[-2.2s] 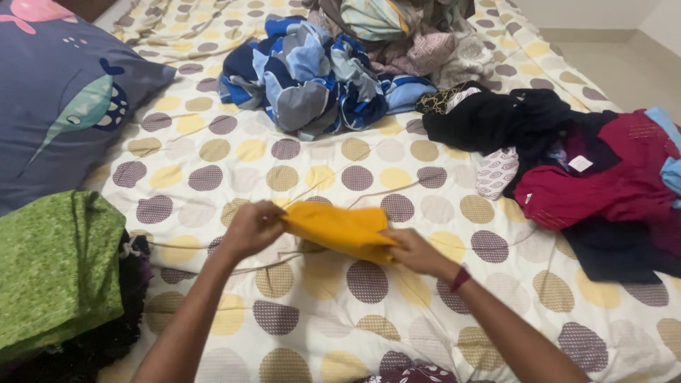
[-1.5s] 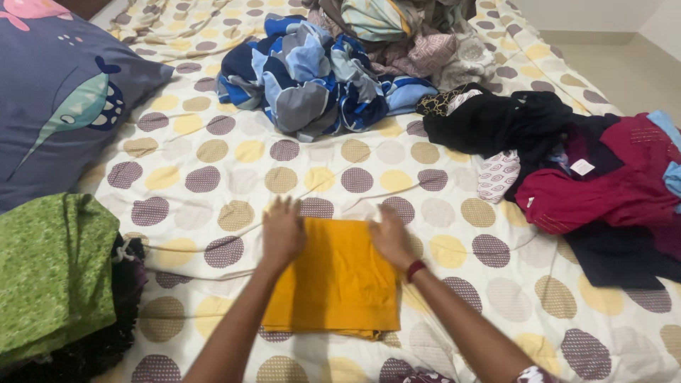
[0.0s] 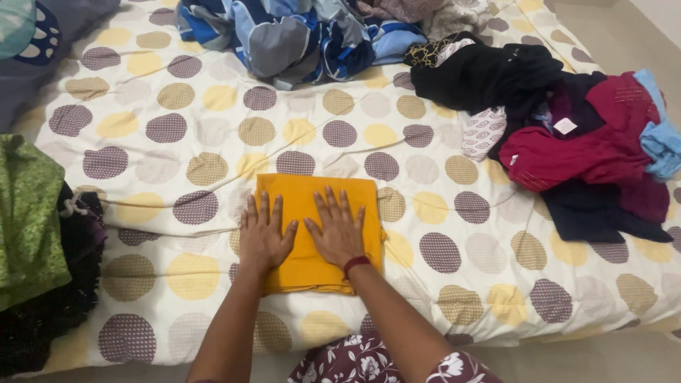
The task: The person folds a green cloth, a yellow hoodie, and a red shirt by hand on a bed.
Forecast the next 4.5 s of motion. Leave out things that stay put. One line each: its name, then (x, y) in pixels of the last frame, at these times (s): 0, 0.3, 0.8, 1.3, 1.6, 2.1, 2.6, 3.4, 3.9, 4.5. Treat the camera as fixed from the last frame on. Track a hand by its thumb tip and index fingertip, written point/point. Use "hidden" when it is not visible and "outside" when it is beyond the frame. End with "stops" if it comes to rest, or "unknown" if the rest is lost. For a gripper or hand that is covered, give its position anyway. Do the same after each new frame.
yellow hoodie: (316, 233) (311, 231) (309, 234) (272, 240) outside outside outside outside stops
red shirt: (596, 144) (596, 144) (596, 144) (596, 144) (596, 144) (596, 144) (596, 144) (596, 144) (596, 144) (672, 147)
left hand: (294, 222)/(277, 195) (292, 223)/(275, 196) (292, 222)/(275, 195) (275, 215)/(263, 198) (180, 207)/(222, 187) outside outside (227, 192)/(213, 143) (377, 212)/(382, 170) (440, 221)/(440, 180)
right hand: (308, 223)/(319, 195) (332, 218)/(359, 191) (338, 219)/(343, 214) (314, 211)/(314, 185) (224, 186)/(219, 137) outside (2, 183)/(43, 156) (362, 177)/(362, 174) (494, 192)/(498, 174) (512, 187)/(511, 178)

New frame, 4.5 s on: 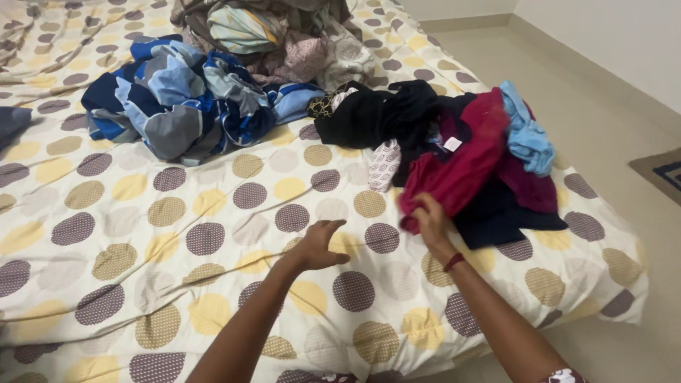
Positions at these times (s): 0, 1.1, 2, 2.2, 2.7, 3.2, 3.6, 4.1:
red shirt: (468, 165) (208, 295) (112, 370) (121, 299) outside (147, 331) (142, 320) (136, 286)
left hand: (347, 262)/(343, 219) (192, 183)/(181, 188) (199, 127)/(201, 126) (149, 96)/(164, 95) (266, 221)/(261, 211) (146, 135)/(147, 142) (66, 143)/(82, 147) outside
right hand: (417, 210)/(414, 202) (296, 159)/(302, 171) (271, 214)/(272, 190) (307, 174)/(305, 166) (278, 115)/(286, 96) (277, 201)/(282, 173) (301, 211)/(298, 181) (328, 245)/(318, 234)

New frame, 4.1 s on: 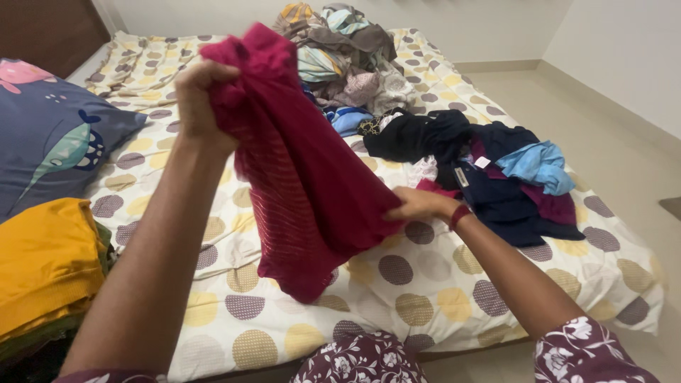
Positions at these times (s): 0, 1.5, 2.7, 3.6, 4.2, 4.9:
red shirt: (314, 181) (279, 196) (312, 264) (355, 202) (351, 208) (340, 196)
left hand: (235, 74)/(239, 74) (70, 37)/(79, 25) (66, 175)/(110, 156) (276, 253)/(245, 258) (238, 293)/(233, 286) (208, 221)/(223, 208)
right hand: (384, 218)/(375, 211) (461, 194)/(454, 183) (546, 166)/(542, 162) (316, 246)/(313, 236) (305, 241)/(295, 238) (240, 245)/(236, 206)

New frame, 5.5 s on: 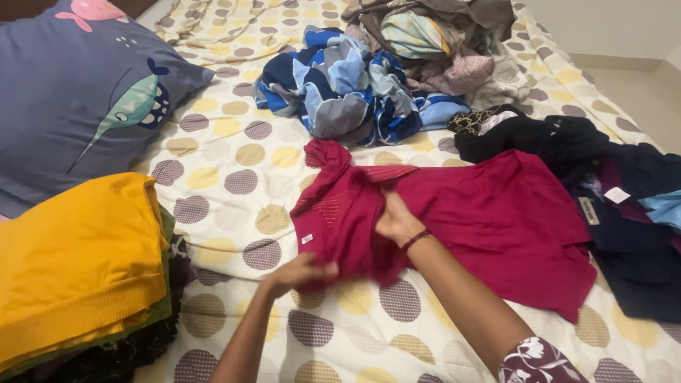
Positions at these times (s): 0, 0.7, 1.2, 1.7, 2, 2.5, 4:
red shirt: (452, 226) (445, 229) (434, 228) (439, 229) (431, 226) (408, 288) (419, 275)
left hand: (331, 270)/(323, 262) (299, 306)/(297, 311) (274, 285)/(281, 295) (261, 248)/(272, 250) (252, 241)/(260, 246) (232, 306)/(232, 312) (547, 285)/(546, 282)
right hand: (374, 182)/(356, 181) (366, 191)/(356, 193) (387, 275)/(388, 257) (475, 286)/(472, 267) (564, 280)/(553, 261) (590, 358)/(563, 337) (571, 300)/(564, 277)

